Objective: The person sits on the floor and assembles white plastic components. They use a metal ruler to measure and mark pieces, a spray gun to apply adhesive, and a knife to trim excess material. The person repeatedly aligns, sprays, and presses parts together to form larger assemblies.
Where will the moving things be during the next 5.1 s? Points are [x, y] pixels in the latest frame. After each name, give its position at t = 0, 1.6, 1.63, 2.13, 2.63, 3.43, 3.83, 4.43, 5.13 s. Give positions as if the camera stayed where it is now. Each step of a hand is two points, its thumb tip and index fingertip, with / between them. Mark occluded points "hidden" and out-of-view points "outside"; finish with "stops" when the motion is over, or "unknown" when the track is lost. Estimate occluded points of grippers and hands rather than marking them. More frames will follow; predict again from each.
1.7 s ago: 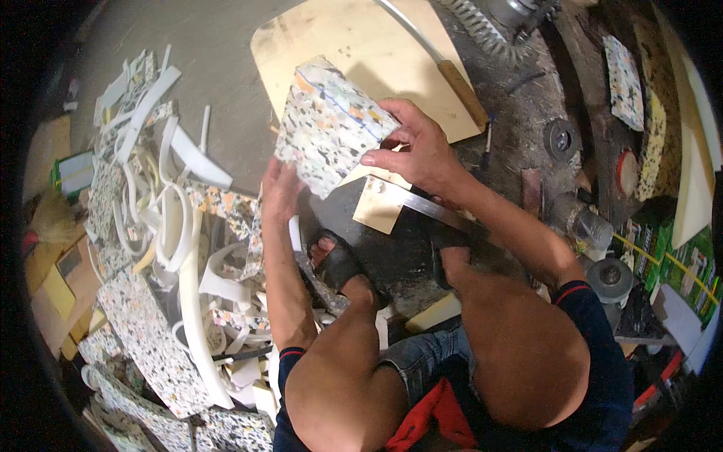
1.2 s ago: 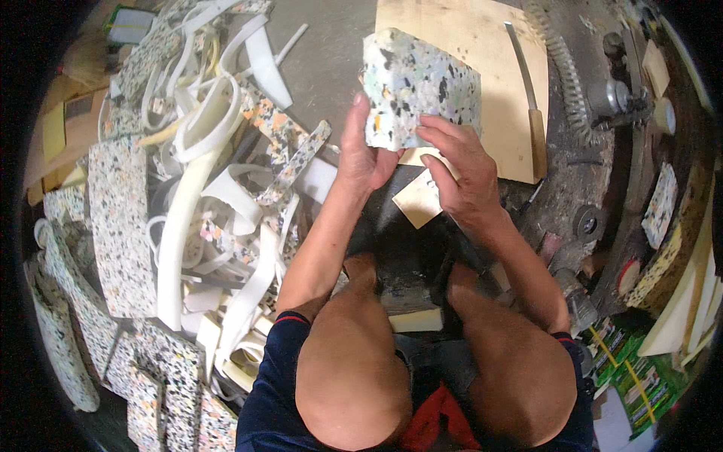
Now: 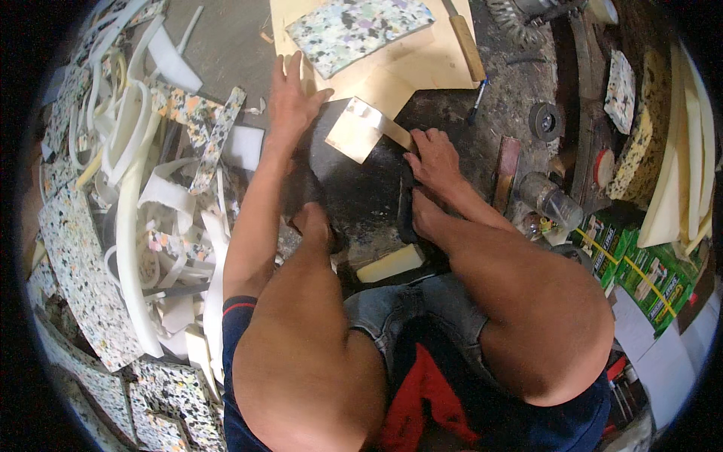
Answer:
speckled foam block: [357, 29] [308, 27] [311, 33] [328, 25] stops
wooden template with metal ruler handle: [371, 118] [415, 109] [419, 108] [428, 68] [374, 22] [346, 43] [346, 43] [345, 45] [339, 45]
left hand: [329, 91]/[298, 53] [341, 75]/[332, 77] [353, 81]/[346, 82] [275, 55]/[243, 30] [315, 87]/[272, 70] [309, 76]/[295, 51] stops
right hand: [408, 157]/[412, 134] [442, 154]/[452, 143] [444, 153]/[453, 143] [442, 126]/[449, 119] [382, 81]/[389, 75] [348, 99]/[361, 85] [352, 100]/[365, 86] [354, 98]/[365, 86] [398, 45]/[398, 51]

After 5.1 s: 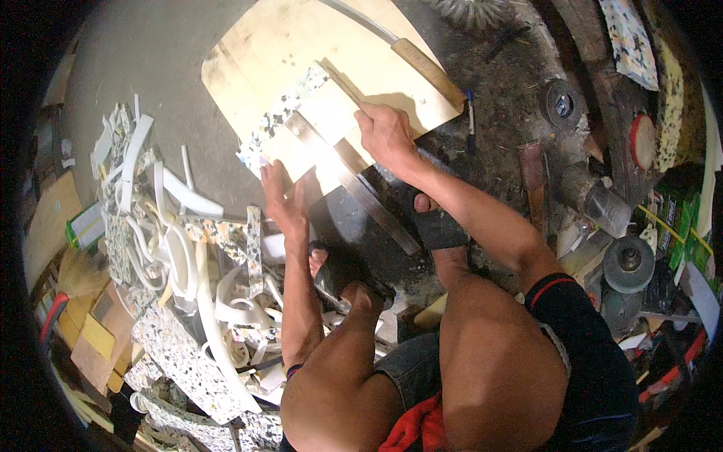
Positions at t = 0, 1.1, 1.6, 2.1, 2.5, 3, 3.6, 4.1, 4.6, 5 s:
blue and white marker pen: [471, 121] [471, 121] [471, 121] [477, 108] [323, 109] [312, 84] [251, 183] [263, 173] [243, 166] [222, 129]
left hand: [303, 178]/[277, 163] [314, 167]/[282, 151] [329, 152]/[318, 123] [337, 138]/[319, 120] [356, 133]/[321, 118] [349, 122]/[334, 120] [347, 129]/[343, 121] [351, 128]/[341, 119] [351, 126]/[332, 115] [348, 134]/[330, 126]
right hand: [355, 113]/[363, 113] [359, 106]/[364, 96] [404, 94]/[407, 95] [472, 113]/[483, 105] [331, 94]/[350, 95] [325, 55]/[337, 56] [269, 171]/[275, 164] [279, 162]/[281, 153] [259, 154]/[261, 145] [239, 119]/[243, 116]

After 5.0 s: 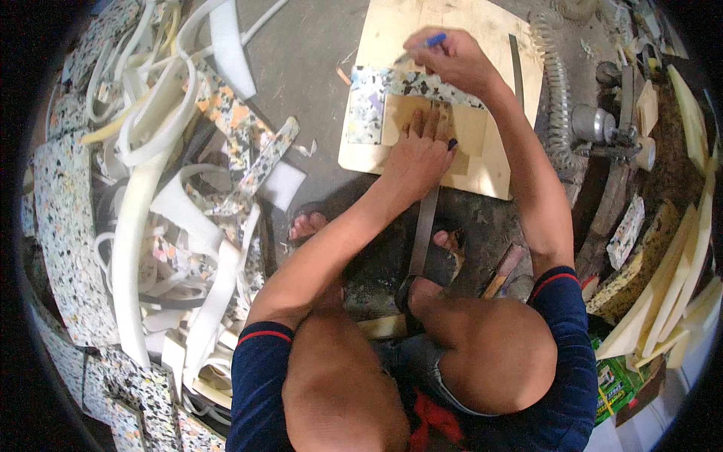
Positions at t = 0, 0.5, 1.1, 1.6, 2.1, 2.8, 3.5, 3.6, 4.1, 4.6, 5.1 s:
speckled foam block: [401, 90] [401, 90] [401, 90] [401, 90] [401, 90] [401, 90] [401, 90] [401, 90] [401, 90] [401, 90] [392, 104]
wooden template with metal ruler handle: [437, 124] [437, 124] [437, 124] [437, 124] [437, 124] [437, 124] [437, 124] [437, 124] [437, 124] [437, 124] [463, 120]
blue and white marker pen: [419, 50] [419, 91] [498, 109] [486, 99] [363, 64] [497, 107] [556, 231] [560, 260] [524, 225] [469, 218] [451, 186]
blue pen cap: [452, 144] [442, 158] [434, 160] [436, 159] [445, 157] [433, 160] [455, 170] [462, 199] [470, 205] [435, 225] hidden
left hand: [450, 151]/[437, 131] [442, 166]/[425, 153] [431, 165]/[419, 157] [433, 166]/[420, 157] [442, 166]/[424, 153] [433, 162]/[419, 155] [455, 182]/[462, 157] [461, 209]/[469, 181] [468, 218]/[469, 199] [437, 230]/[428, 217] [401, 75]/[390, 56]
right hand: [410, 53]/[406, 52] [416, 99]/[405, 93] [497, 116]/[489, 107] [485, 104]/[487, 100] [367, 78]/[363, 76] [495, 113]/[484, 104] [547, 218]/[541, 200] [550, 243]/[545, 226] [532, 232]/[525, 222] [471, 215]/[464, 211] [446, 190]/[458, 179]

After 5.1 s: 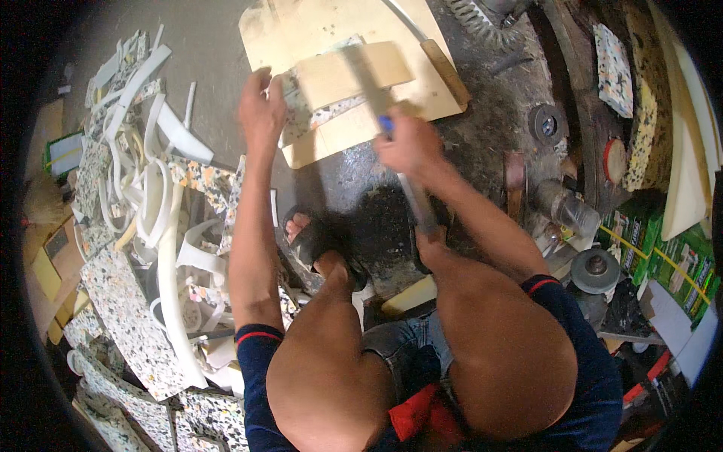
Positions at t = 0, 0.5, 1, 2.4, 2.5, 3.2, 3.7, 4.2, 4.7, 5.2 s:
speckled foam block: [314, 99] [330, 105] [318, 97] [322, 75] stops
wooden template with metal ruler handle: [357, 72] [496, 123] [498, 132] stops
blue and white marker pen: [389, 131] [493, 171] [485, 181] [449, 189] stops
long knife with wooden handle: [427, 42] [427, 42] [427, 42] [407, 93] [407, 95] [404, 99] [405, 100] [404, 103] [389, 86] [380, 77]
left hand: [278, 79]/[268, 71] [313, 108]/[286, 90] [330, 120]/[349, 130] [333, 63]/[322, 44] [338, 64]/[325, 46] [341, 63]/[324, 41] stops
right hand: [386, 137]/[395, 122] [486, 175]/[501, 167] [488, 177]/[504, 166] [431, 135]/[418, 101] [431, 138]/[417, 103] [430, 142]/[415, 107] [427, 144]/[414, 108] [427, 143]/[414, 108] [415, 131]/[401, 96] [408, 122]/[394, 87]

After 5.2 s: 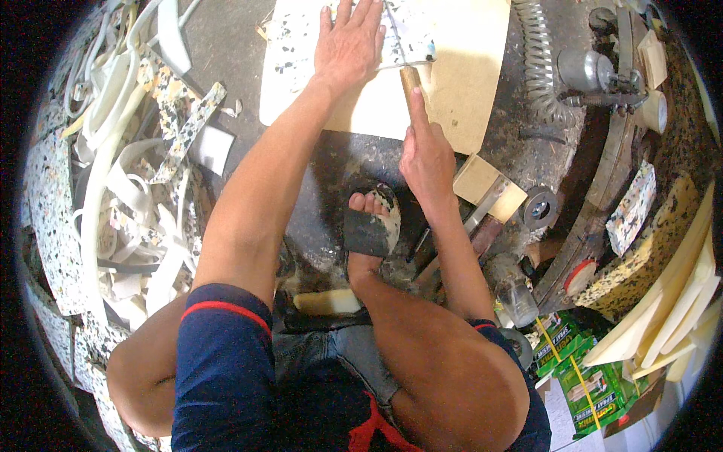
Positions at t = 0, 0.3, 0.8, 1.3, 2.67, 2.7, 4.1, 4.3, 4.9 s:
speckled foam block: [352, 36] [352, 36] [352, 36] [352, 36] [346, 51] [343, 48] [359, 66] stops
long knife with wooden handle: [408, 68] [414, 97] [415, 96] [414, 94] [421, 170] [423, 170] [394, 112] stops
right hand: [412, 136]/[420, 94] [418, 160]/[427, 117] [419, 158]/[427, 115] [419, 158]/[426, 114] [423, 218]/[430, 187] [423, 215]/[430, 185] [410, 177]/[409, 137] stops

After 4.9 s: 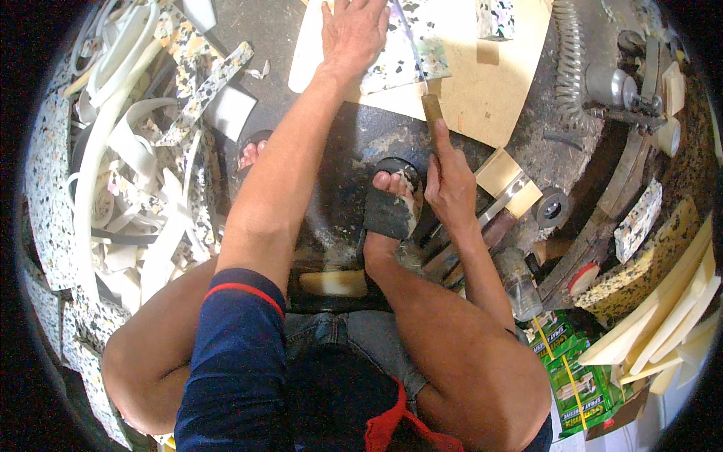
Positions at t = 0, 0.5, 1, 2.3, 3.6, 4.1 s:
long knife with wooden handle: [429, 96] [419, 60] [422, 60] [431, 96] [433, 102] [435, 115]
right hand: [434, 160]/[442, 120] [428, 130]/[434, 85] [432, 131]/[436, 83] [438, 164]/[445, 119] [437, 162]/[443, 121] [439, 175]/[444, 138]

